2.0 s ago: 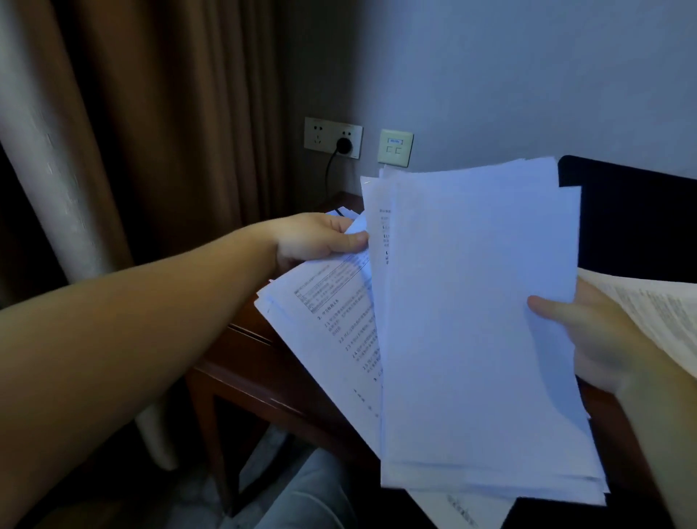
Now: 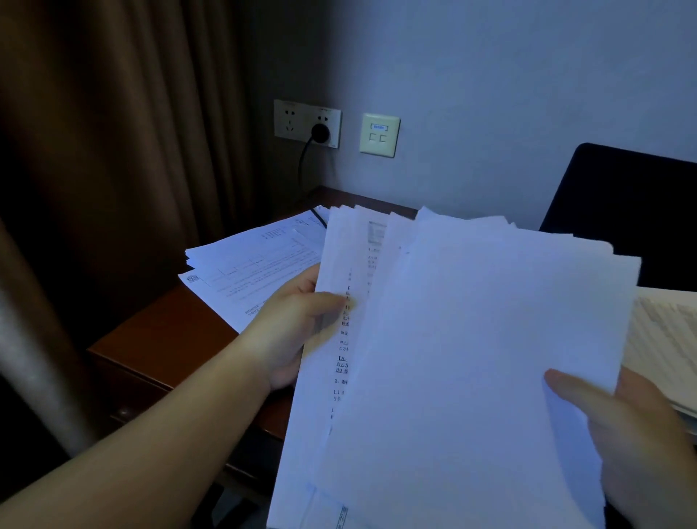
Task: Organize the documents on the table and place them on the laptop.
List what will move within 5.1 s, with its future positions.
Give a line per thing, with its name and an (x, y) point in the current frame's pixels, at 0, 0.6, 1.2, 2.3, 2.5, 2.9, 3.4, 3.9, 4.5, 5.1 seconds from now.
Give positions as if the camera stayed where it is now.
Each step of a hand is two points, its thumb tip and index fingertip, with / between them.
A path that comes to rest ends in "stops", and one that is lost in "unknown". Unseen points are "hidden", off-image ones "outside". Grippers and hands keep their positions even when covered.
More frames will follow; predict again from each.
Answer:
stack of papers with blank top sheet: hidden (445, 370) (447, 376) (486, 350) (481, 355) (504, 249) (516, 236) (515, 253) (575, 247) (617, 270)

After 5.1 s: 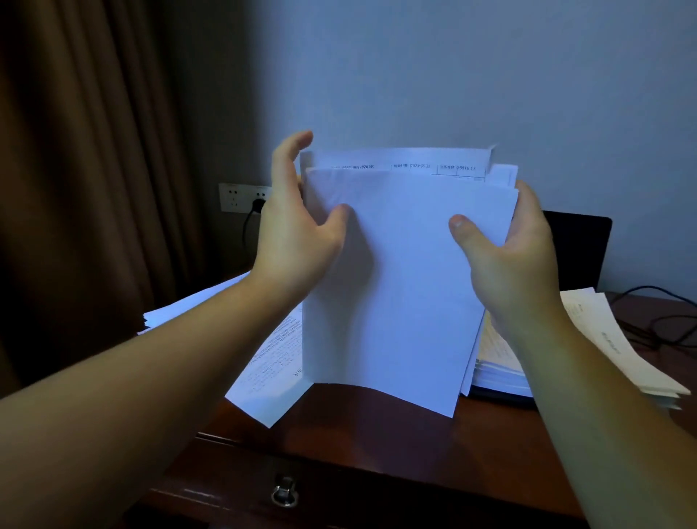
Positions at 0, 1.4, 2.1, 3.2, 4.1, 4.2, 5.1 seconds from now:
stack of papers with blank top sheet: (394, 278) (387, 279) (380, 262) (416, 275) (581, 287) (578, 294) (536, 324)
left hand: (339, 207)/(310, 135) (340, 244)/(338, 219) (332, 235)/(321, 218) (358, 283)/(356, 268) (454, 286)/(463, 290) (451, 286)/(463, 288) (446, 339)/(447, 333)
right hand: (457, 215)/(478, 181) (469, 206)/(468, 166) (476, 180)/(481, 141) (461, 299)/(465, 307) (557, 324)/(555, 332) (553, 327)/(550, 334) (545, 332)/(538, 364)

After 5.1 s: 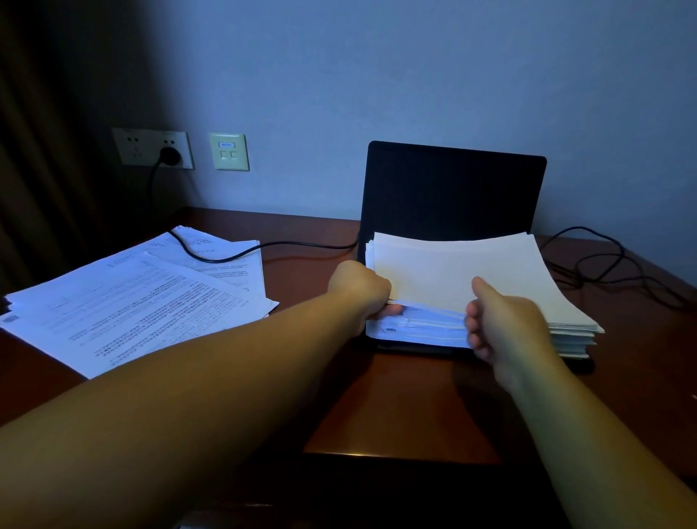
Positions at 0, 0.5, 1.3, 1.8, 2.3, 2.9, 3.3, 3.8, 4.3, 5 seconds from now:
stack of papers with blank top sheet: (463, 273) (465, 279) (458, 287) (364, 276) stops
stack of printed documents: (136, 294) (136, 294) (136, 294) (136, 294) (168, 290) (170, 290) (198, 293) (231, 301) (216, 304) (206, 314)
printed agreement with QR code: (147, 311) (147, 311) (147, 311) (147, 311) (85, 330) (91, 327) (161, 326) (170, 338) (146, 335) (152, 333)
left hand: (377, 296)/(377, 289) (390, 288)/(390, 280) (386, 290)/(385, 266) (251, 297)/(238, 250) (173, 322)/(180, 308) (194, 339)/(216, 311) (179, 311)/(170, 290) (140, 294)/(131, 295) (114, 280)/(111, 294) (82, 338)/(117, 304)
right hand: (475, 280)/(467, 314) (487, 282)/(507, 278) (481, 273)/(507, 268) (268, 280)/(285, 238) (244, 270)/(263, 257) (239, 292)/(245, 275) (260, 307)/(248, 296) (252, 308)/(243, 300) (238, 317)/(224, 310) (240, 310)/(251, 288)

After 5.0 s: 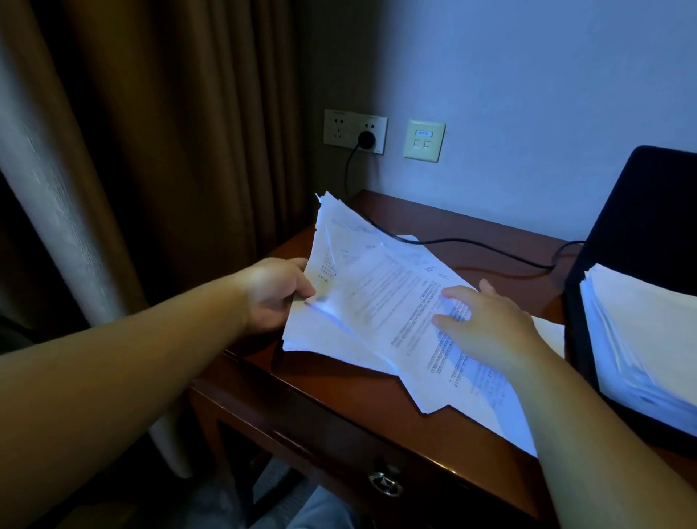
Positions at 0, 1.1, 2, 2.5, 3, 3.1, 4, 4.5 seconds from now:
stack of printed documents: (376, 300) (387, 263) (392, 284) (401, 291) (387, 281) (390, 283) (388, 256) (389, 287)
printed agreement with QR code: (441, 338) (397, 320) (549, 270) (575, 256) (515, 306) (522, 316) (463, 370) (447, 356)
left hand: (302, 299)/(330, 276) (337, 308)/(352, 274) (372, 308)/(380, 281) (374, 310)/(381, 285) (373, 309)/(379, 283) (374, 308)/(379, 283) (350, 285)/(371, 278) (365, 298)/(382, 286)
right hand: (434, 312)/(442, 291) (453, 291)/(464, 278) (671, 282)/(652, 267) (672, 292)/(659, 267) (617, 301)/(583, 290) (618, 298)/(579, 287) (440, 285)/(407, 277) (393, 302)/(346, 242)

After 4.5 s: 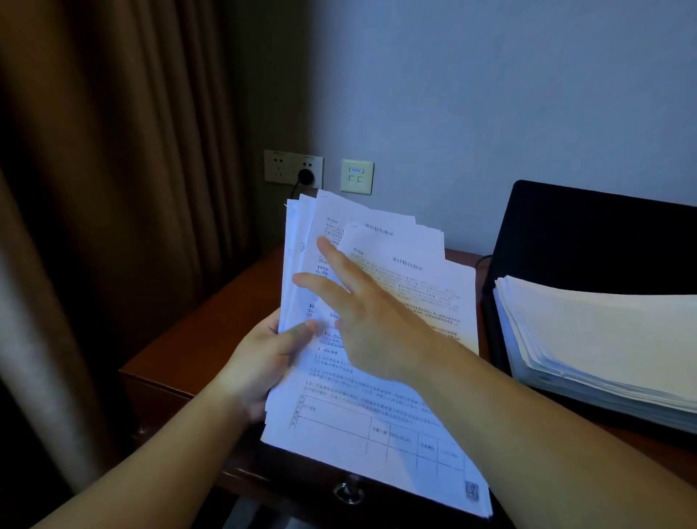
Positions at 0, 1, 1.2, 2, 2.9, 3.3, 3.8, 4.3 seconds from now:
stack of printed documents: (338, 311) (365, 324) (367, 330) (366, 332) (390, 358) (392, 355) (385, 344) (391, 361)
printed agreement with QR code: (392, 365) (407, 356) (416, 379) (444, 364) (440, 368) (440, 365) (462, 353) (436, 377)
left hand: (315, 323)/(329, 310) (309, 339)/(317, 295) (321, 360)/(329, 309) (307, 326)/(308, 293) (327, 349)/(332, 311) (334, 350)/(333, 309) (308, 327)/(307, 290) (321, 337)/(328, 309)
right hand: (341, 323)/(294, 275) (453, 326)/(446, 311) (462, 342)/(455, 328) (491, 353)/(497, 334) (486, 361)/(487, 343) (490, 361)/(491, 345) (504, 361)/(506, 348) (478, 364)/(477, 341)

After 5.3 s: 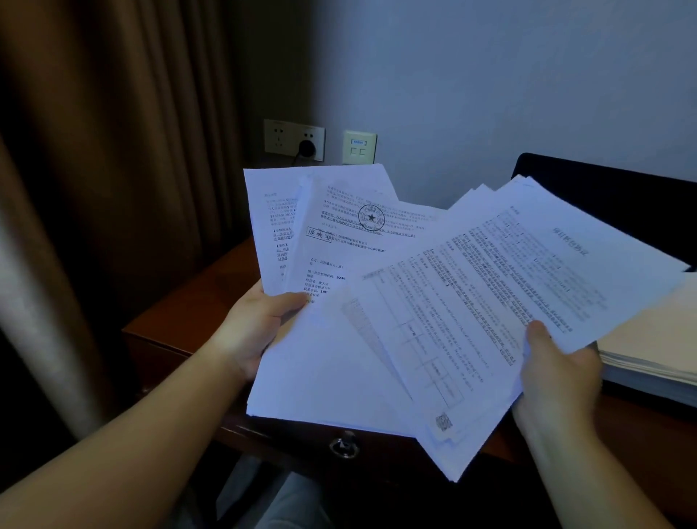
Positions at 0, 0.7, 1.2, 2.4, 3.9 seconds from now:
stack of printed documents: (397, 311) (403, 331) (407, 343) (385, 319) (421, 337)
printed agreement with QR code: (501, 300) (446, 325) (449, 321) (433, 334) (432, 326)
left hand: (310, 301)/(313, 269) (335, 311)/(343, 285) (315, 306)/(333, 290) (310, 298)/(312, 275) (351, 332)/(363, 308)
right hand: (532, 323)/(546, 305) (487, 328)/(491, 304) (490, 330)/(494, 317) (481, 332)/(489, 300) (476, 328)/(479, 300)

